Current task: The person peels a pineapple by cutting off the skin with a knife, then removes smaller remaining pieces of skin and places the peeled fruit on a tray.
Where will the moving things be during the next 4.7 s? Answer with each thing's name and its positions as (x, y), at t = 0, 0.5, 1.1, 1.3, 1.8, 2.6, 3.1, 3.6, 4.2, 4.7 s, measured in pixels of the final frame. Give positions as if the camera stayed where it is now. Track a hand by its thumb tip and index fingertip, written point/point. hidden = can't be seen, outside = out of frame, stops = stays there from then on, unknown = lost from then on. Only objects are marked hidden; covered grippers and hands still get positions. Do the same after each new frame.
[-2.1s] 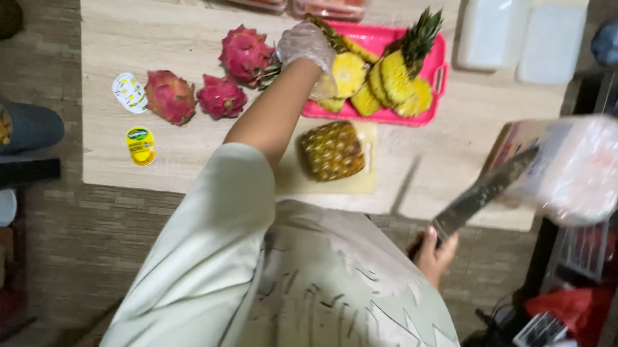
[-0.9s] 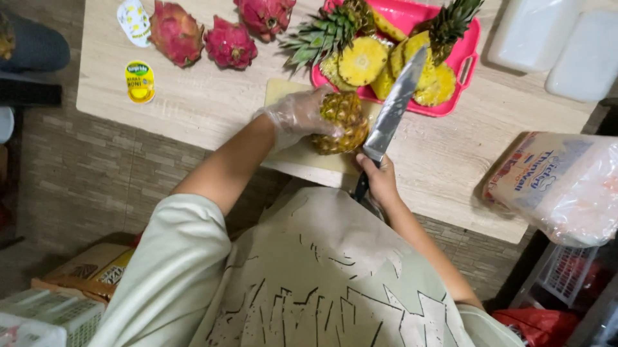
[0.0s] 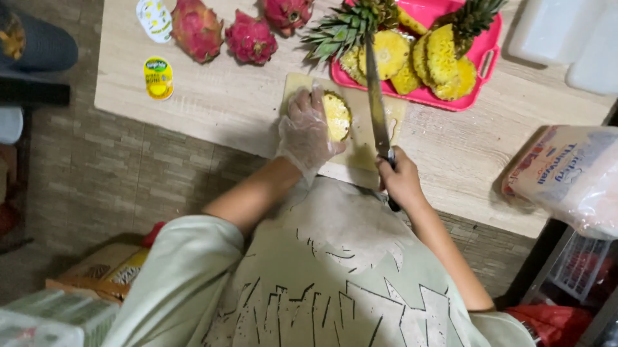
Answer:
large black-handled kitchen knife: (380, 120) (361, 150) (352, 135) (360, 141) (350, 134) (356, 146) (358, 147) (363, 148) (351, 146) (345, 143)
pineapple skin slice: hidden hidden hidden hidden hidden (366, 101) (392, 117) stops
left hand: (346, 149)/(314, 88) (341, 159)/(311, 91) (342, 153)/(308, 92) (340, 154)/(307, 93) (336, 153)/(305, 92) (326, 159)/(299, 93) (361, 134)/(306, 100) (342, 167)/(325, 98) (338, 163)/(314, 99) (341, 160)/(314, 99)
right hand: (375, 160)/(377, 162) (371, 181)/(382, 183) (365, 170)/(373, 169) (373, 175)/(378, 172) (371, 164)/(370, 162) (371, 172)/(372, 167) (369, 173)/(374, 172) (376, 179)/(382, 178) (366, 186)/(370, 183) (356, 174)/(361, 174)

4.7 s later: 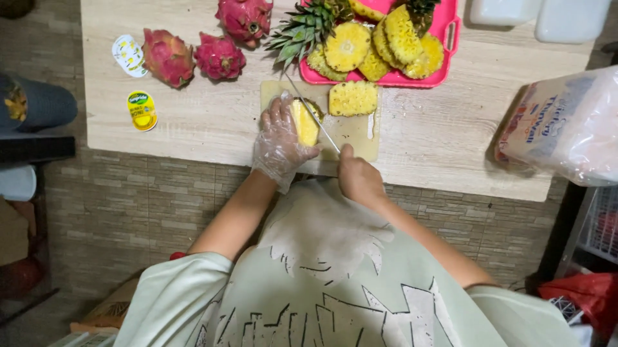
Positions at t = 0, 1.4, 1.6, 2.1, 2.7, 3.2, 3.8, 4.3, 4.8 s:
large black-handled kitchen knife: (326, 135) (339, 137) (342, 135) (321, 137) (310, 123) (315, 128) (326, 146) (336, 129) (316, 140)
pineapple body: (301, 122) (299, 123) (293, 129) (287, 121) (288, 118) (288, 121) (285, 121) (288, 128) (287, 121)
left hand: (324, 151)/(287, 96) (312, 159)/(283, 100) (285, 160)/(299, 103) (309, 145)/(268, 93) (307, 149)/(270, 97) (310, 147)/(269, 99) (306, 144)/(266, 98) (281, 158)/(294, 103) (308, 146)/(271, 95)
right hand: (342, 163)/(348, 163) (352, 160)/(357, 156) (356, 159)/(361, 156) (344, 169)/(346, 162) (332, 157)/(334, 154) (338, 163)/(337, 152) (339, 171)/(345, 165) (349, 157)/(354, 150) (335, 178)/(338, 157)

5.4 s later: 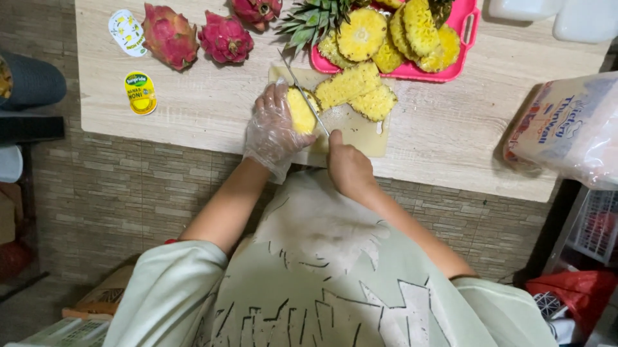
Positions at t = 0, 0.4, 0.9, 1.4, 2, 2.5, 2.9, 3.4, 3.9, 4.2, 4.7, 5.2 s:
large black-handled kitchen knife: (317, 117) (326, 130) (324, 123) (333, 129) (314, 131) (311, 123) (314, 130) (314, 125) (314, 129) (322, 127) (312, 126) (313, 128)
pineapple body: (298, 111) (300, 114) (299, 109) (298, 115) (293, 116) (292, 114) (291, 115) (292, 116) (290, 113) (291, 115) (288, 116) (286, 116)
pineapple skin slice: hidden hidden (320, 95) (332, 86) (327, 74) stops
pineapple skin slice: hidden hidden hidden hidden hidden hidden hidden hidden (299, 103) (315, 93) (295, 67) (295, 67)
left hand: (327, 138)/(284, 84) (316, 142)/(282, 84) (317, 142)/(283, 85) (313, 149)/(285, 90) (313, 145)/(279, 82) (318, 139)/(282, 87) (311, 138)/(280, 86) (313, 140)/(276, 88) (305, 142)/(277, 86) (305, 147)/(292, 88) (312, 146)/(272, 91) (308, 139)/(273, 93)
right hand: (337, 157)/(335, 147) (344, 162)/(341, 153) (341, 164)/(343, 148) (350, 157)/(351, 147) (336, 172)/(335, 154) (332, 164)/(330, 147) (335, 165)/(334, 147) (338, 159)/(334, 148) (333, 164)/(331, 155) (341, 154)/(341, 148) (341, 166)/(336, 145) (338, 166)/(338, 150)

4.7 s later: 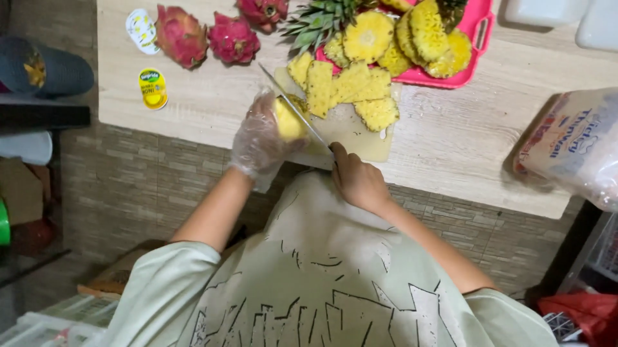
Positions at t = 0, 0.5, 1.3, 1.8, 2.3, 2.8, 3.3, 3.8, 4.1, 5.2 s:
large black-handled kitchen knife: (311, 128) (313, 130) (308, 127) (317, 127) (315, 128) (316, 129) (303, 131) (318, 134) (326, 140) (315, 133)
pineapple body: (288, 118) (286, 117) (285, 118) (287, 118) (284, 118) (288, 131) (286, 132) (286, 128) (285, 130) (281, 139)
pineapple skin slice: hidden hidden hidden hidden (309, 100) (320, 96) stops
left hand: (309, 148)/(274, 92) (307, 141)/(274, 94) (303, 140)/(274, 96) (302, 140)/(273, 97) (298, 136)/(271, 99) (303, 161)/(270, 102) (300, 157)/(274, 111) (300, 155)/(272, 108) (299, 153)/(269, 109) (286, 154)/(271, 126)
right hand: (337, 169)/(335, 149) (335, 170)/(337, 154) (332, 163)/(330, 148) (339, 151)/(339, 150) (333, 151)/(331, 144) (341, 164)/(342, 155) (337, 166)/(330, 148) (340, 162)/(334, 157) (340, 167)/(339, 159) (343, 151)/(341, 151)

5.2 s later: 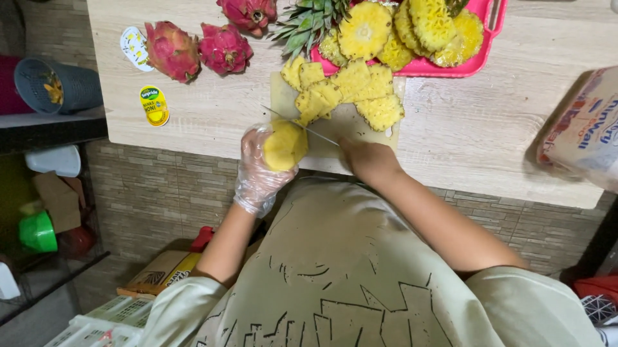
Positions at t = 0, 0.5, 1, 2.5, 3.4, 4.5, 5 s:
large black-handled kitchen knife: (318, 135) (315, 128) (312, 144) (303, 135) (394, 159) (404, 156) (404, 156)
pineapple body: (283, 145) (280, 143) (271, 142) (263, 128) (275, 140) stops
pineapple skin slice: (380, 111) (380, 111) (380, 111) (380, 111) (380, 111) (375, 112) (387, 122)
pineapple skin slice: (379, 82) (379, 82) (379, 82) (379, 82) (379, 82) (376, 78) (392, 85)
left hand: (290, 159)/(270, 134) (290, 155)/(264, 128) (289, 156)/(247, 133) (276, 135)/(235, 121) (303, 143)/(274, 107) (370, 121)/(349, 86) (377, 132)/(367, 89)
right hand: (348, 152)/(347, 150) (335, 147)/(330, 143) (339, 177)/(336, 160) (318, 167)/(316, 159) (435, 170)/(448, 159) (367, 78)/(386, 71) (396, 89)/(412, 78)

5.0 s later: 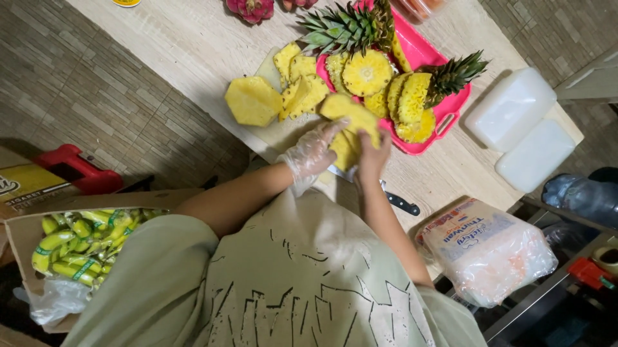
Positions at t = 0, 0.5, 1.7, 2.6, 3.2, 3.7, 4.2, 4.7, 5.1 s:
pineapple body: (254, 101) (254, 101) (254, 101) (254, 101) (251, 85) (264, 94) (262, 105) (273, 113) (274, 109)
pineapple skin slice: (345, 147) (407, 138) stops
pineapple skin slice: (363, 123) (429, 128) (437, 134) stops
pineapple skin slice: (343, 109) (445, 112) stops
pineapple skin slice: (303, 67) (302, 66) (365, 105) (402, 65) stops
pineapple skin slice: (286, 60) (290, 50) (368, 84) (379, 47) stops
pineapple skin slice: (307, 93) (307, 93) (341, 119) (358, 72) stops
small pineapple skin scrap: hidden hidden (297, 132) (294, 89) (315, 90) (423, 104) hidden hidden hidden
small pineapple skin scrap: hidden hidden hidden (282, 85) (282, 85) (282, 85) (326, 94) (375, 104) hidden
left hand: (333, 151)/(345, 113) (278, 64)/(286, 35) (339, 94)/(369, 64) (196, 71)/(191, 51) (271, 109)/(223, 55) (277, 119)/(256, 69) (266, 122)/(249, 90) (273, 135)/(276, 95) (263, 91)/(254, 67)
right hand: (361, 129)/(375, 128) (441, 129)/(440, 134) (349, 116)/(362, 118) (300, 110)/(303, 96) (311, 106)/(319, 98) (411, 104)/(429, 92) (285, 96)/(280, 86) (367, 108)/(365, 107) (368, 145)/(365, 137)

